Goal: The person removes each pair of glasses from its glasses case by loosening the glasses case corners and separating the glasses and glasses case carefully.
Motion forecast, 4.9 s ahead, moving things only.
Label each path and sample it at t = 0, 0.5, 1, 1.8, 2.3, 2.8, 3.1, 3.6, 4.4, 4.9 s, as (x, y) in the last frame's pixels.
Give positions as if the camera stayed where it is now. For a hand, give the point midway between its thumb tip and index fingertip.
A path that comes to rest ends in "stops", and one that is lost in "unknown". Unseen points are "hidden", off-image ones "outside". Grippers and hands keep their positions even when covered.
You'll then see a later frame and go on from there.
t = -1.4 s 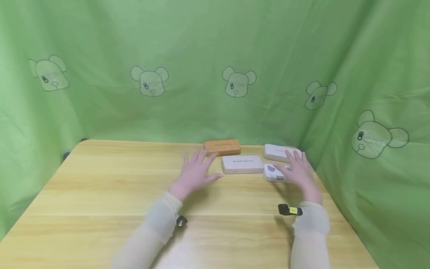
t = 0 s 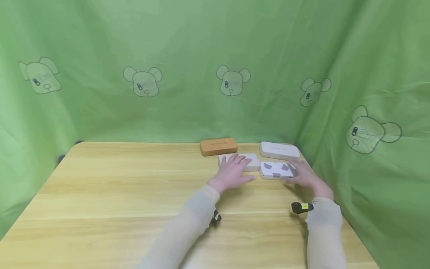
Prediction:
white glasses case with bear pattern: (277, 170) (277, 170) (278, 169) (281, 170) (280, 168) (279, 171) (279, 176) (281, 182) (273, 185) (272, 184)
left hand: (263, 167) (273, 169) (278, 170) (277, 171) (276, 168) (276, 170) (277, 174) (276, 180) (270, 184) unknown
right hand: (295, 169) (296, 170) (296, 170) (297, 170) (297, 169) (299, 170) (299, 175) (298, 181) (291, 186) (291, 186)

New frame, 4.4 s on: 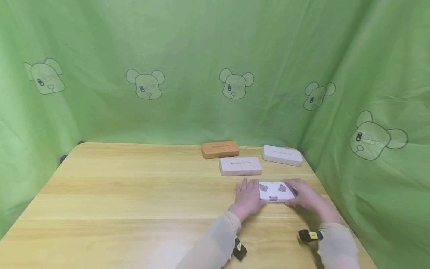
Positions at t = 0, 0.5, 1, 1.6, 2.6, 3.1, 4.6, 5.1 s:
right hand: (293, 191) (293, 190) (292, 190) (292, 190) (293, 188) (295, 186) (296, 180) (298, 177)

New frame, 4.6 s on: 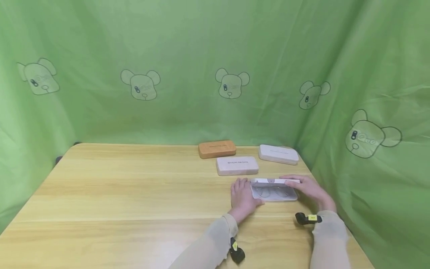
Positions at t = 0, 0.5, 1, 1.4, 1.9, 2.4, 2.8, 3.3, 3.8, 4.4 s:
right hand: (293, 179) (294, 176) (295, 171) (300, 166) (300, 162) (299, 171) (293, 180) (286, 184) (284, 186) (283, 187)

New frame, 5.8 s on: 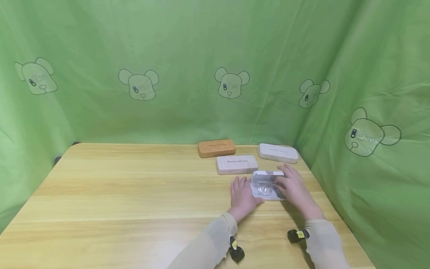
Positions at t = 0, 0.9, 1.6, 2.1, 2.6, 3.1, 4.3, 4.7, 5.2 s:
thin metal-framed glasses: (271, 188) (273, 185) (275, 184) (278, 187) (280, 191) (281, 197) (280, 204) (281, 208) (281, 208)
right hand: (285, 185) (287, 182) (291, 181) (293, 183) (296, 188) (297, 193) (295, 200) (294, 203) (293, 204)

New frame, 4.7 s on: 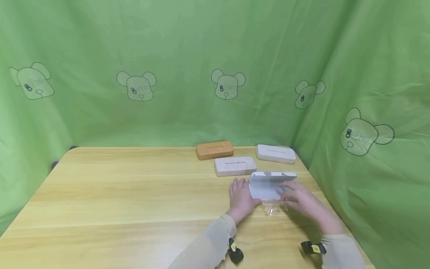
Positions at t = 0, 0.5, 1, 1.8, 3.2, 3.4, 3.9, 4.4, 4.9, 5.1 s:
right hand: (292, 203) (291, 204) (291, 203) (291, 203) (291, 182) (292, 178) (288, 169) (286, 165) (284, 167) (284, 169)

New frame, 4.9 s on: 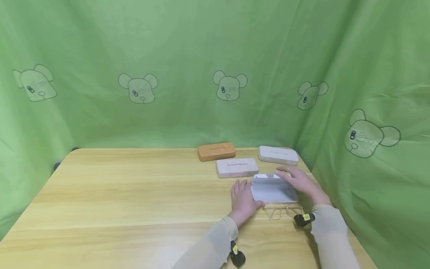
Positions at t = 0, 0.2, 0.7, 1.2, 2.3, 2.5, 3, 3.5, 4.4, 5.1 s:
right hand: (287, 169) (286, 171) (287, 174) (287, 176) (288, 182) (288, 182) (288, 185) (287, 187) stops

